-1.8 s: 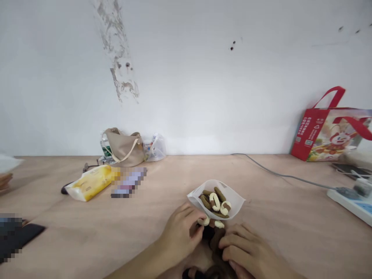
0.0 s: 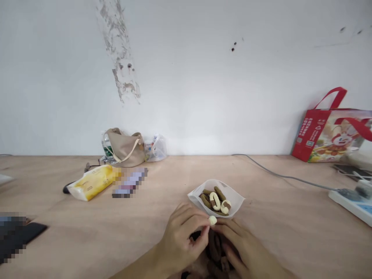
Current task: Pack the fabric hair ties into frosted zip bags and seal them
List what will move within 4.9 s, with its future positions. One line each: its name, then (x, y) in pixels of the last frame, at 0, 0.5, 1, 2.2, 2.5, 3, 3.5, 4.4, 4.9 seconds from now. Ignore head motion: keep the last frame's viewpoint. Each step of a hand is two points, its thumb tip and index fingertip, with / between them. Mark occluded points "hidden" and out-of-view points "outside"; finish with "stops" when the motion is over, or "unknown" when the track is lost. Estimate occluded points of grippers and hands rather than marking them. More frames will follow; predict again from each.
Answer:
cream hair tie: (212, 221) (211, 218) (209, 203) (212, 202) (212, 202) (212, 202) hidden hidden hidden
black hair tie: hidden hidden (187, 250) (188, 248) (183, 239) (201, 199) (211, 205) stops
black hair tie: hidden hidden hidden (218, 257) (220, 258) (219, 253) (226, 207) (225, 205) (225, 212)
brown hair tie: hidden hidden (200, 252) (200, 252) (200, 252) (200, 252) (199, 253) (199, 247) (193, 230)
left hand: (206, 224)/(213, 228) (205, 221)/(212, 226) (201, 206)/(208, 209) (180, 255)/(189, 255) (182, 249)/(187, 247) (201, 205)/(203, 204) (186, 247)/(208, 248) (192, 250)/(200, 246) (197, 234)/(194, 232)
right hand: (228, 248)/(207, 232) (228, 248)/(206, 237) (210, 250)/(198, 236) (238, 259)/(222, 268) (235, 261)/(228, 265) (233, 256)/(231, 266) (240, 214)/(233, 211) (235, 204)/(224, 199) (228, 225)/(213, 217)

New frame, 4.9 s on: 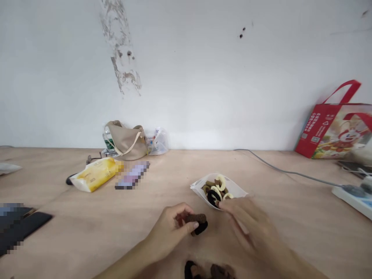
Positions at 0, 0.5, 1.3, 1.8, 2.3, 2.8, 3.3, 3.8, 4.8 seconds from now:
frosted zip bag: (219, 191) (219, 191) (219, 191) (219, 191) (219, 191) (219, 191) (219, 193) (220, 205) (205, 234)
brown hair tie: (196, 222) (196, 222) (187, 220) (186, 216) (193, 222) (201, 217) (208, 193) hidden hidden
black hair tie: (194, 270) (194, 270) (202, 272) (212, 184) hidden hidden hidden hidden hidden
brown hair tie: hidden hidden hidden (218, 270) (224, 249) (228, 190) (228, 190) hidden hidden
left hand: (200, 225)/(197, 224) (205, 228)/(198, 226) (195, 223)/(197, 216) (194, 224)/(196, 214) (199, 224)/(197, 213) (201, 219)/(207, 215) (199, 200)/(204, 185) (190, 193)/(185, 185) (198, 224)/(200, 199)
right hand: (231, 217)/(217, 209) (234, 213)/(219, 211) (198, 266)/(195, 275) (234, 202)/(218, 189) (229, 255)/(221, 248) (250, 187)/(244, 180) (245, 204)/(235, 198) (254, 194)/(249, 182) (236, 233)/(226, 210)

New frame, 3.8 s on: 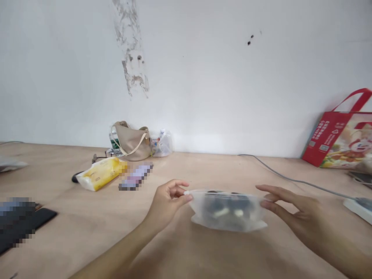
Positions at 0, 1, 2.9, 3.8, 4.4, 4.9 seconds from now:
frosted zip bag: (227, 211) (210, 240) (199, 215) (225, 207) (223, 205) (218, 214)
left hand: (196, 196)/(190, 187) (204, 229)/(206, 203) (243, 247)/(234, 245) (201, 222)/(203, 213) (210, 177)/(211, 181) (188, 191)/(182, 208)
right hand: (262, 201)/(256, 189) (242, 241)/(232, 216) unknown

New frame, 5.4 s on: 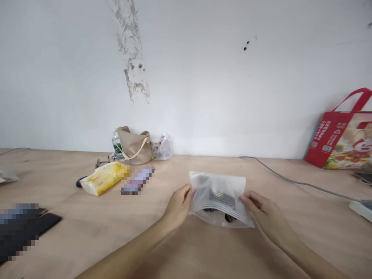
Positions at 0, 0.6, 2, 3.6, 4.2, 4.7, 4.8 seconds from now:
cream hair tie: hidden hidden (247, 240) (247, 240) (247, 240) (250, 227) (252, 234)
left hand: (197, 190)/(193, 202) (194, 199)/(193, 208) (200, 195)/(203, 196) (198, 179)/(205, 184) (198, 188)/(195, 179) (194, 206)/(204, 202) (194, 207)/(206, 205)
right hand: (241, 198)/(242, 209) (245, 212)/(245, 221) (239, 206)/(230, 198) (227, 204)/(221, 195) (253, 210)/(249, 202) (265, 238)/(249, 232) (267, 240)/(254, 237)

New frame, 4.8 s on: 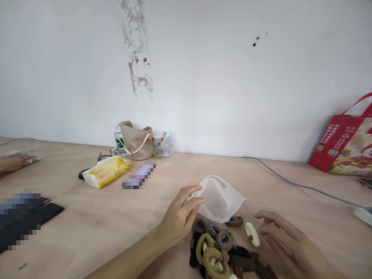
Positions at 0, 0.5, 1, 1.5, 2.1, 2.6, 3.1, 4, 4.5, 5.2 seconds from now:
cream hair tie: (252, 234) (245, 244) (245, 198) (207, 206) hidden hidden hidden hidden hidden hidden
gray hair tie: (234, 222) (234, 222) (234, 222) (239, 225) (211, 205) (211, 205) hidden hidden hidden hidden
tan hair tie: (217, 262) (217, 262) (217, 262) (217, 262) (217, 262) (211, 248) (216, 198) (213, 204) (213, 204) hidden
tan hair tie: (205, 247) (205, 247) (205, 247) (205, 247) (205, 247) (205, 247) (205, 247) (202, 234) (212, 192) hidden
cream hair tie: hidden hidden hidden hidden hidden hidden outside outside outside (222, 198)
left hand: (195, 204)/(207, 204) (194, 205)/(206, 206) (193, 205)/(206, 206) (194, 205)/(207, 206) (197, 206)/(207, 206) (197, 210)/(210, 211) stops
right hand: (267, 242)/(254, 237) (253, 247)/(241, 237) (262, 215)/(253, 216) (243, 230)/(232, 228) (251, 228)/(240, 224) (219, 256)/(209, 261) (230, 225)/(220, 225) (205, 244)/(199, 251) (222, 249)/(216, 257) (233, 217)/(228, 221)

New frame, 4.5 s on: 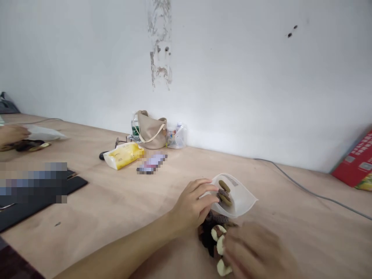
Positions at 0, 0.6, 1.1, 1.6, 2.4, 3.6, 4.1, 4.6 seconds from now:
cream hair tie: (224, 267) (238, 192) (233, 204) (233, 204) (233, 204) hidden hidden hidden
cream hair tie: (222, 245) (222, 245) (224, 253) (235, 215) (236, 210) (236, 210) hidden hidden
cream hair tie: (218, 232) (218, 232) (218, 232) (218, 232) (214, 239) (228, 208) stops
right hand: (233, 240)/(225, 246) (248, 212)/(241, 215) (232, 242)/(229, 258) (245, 223)/(241, 229) (225, 241)/(214, 245) unknown

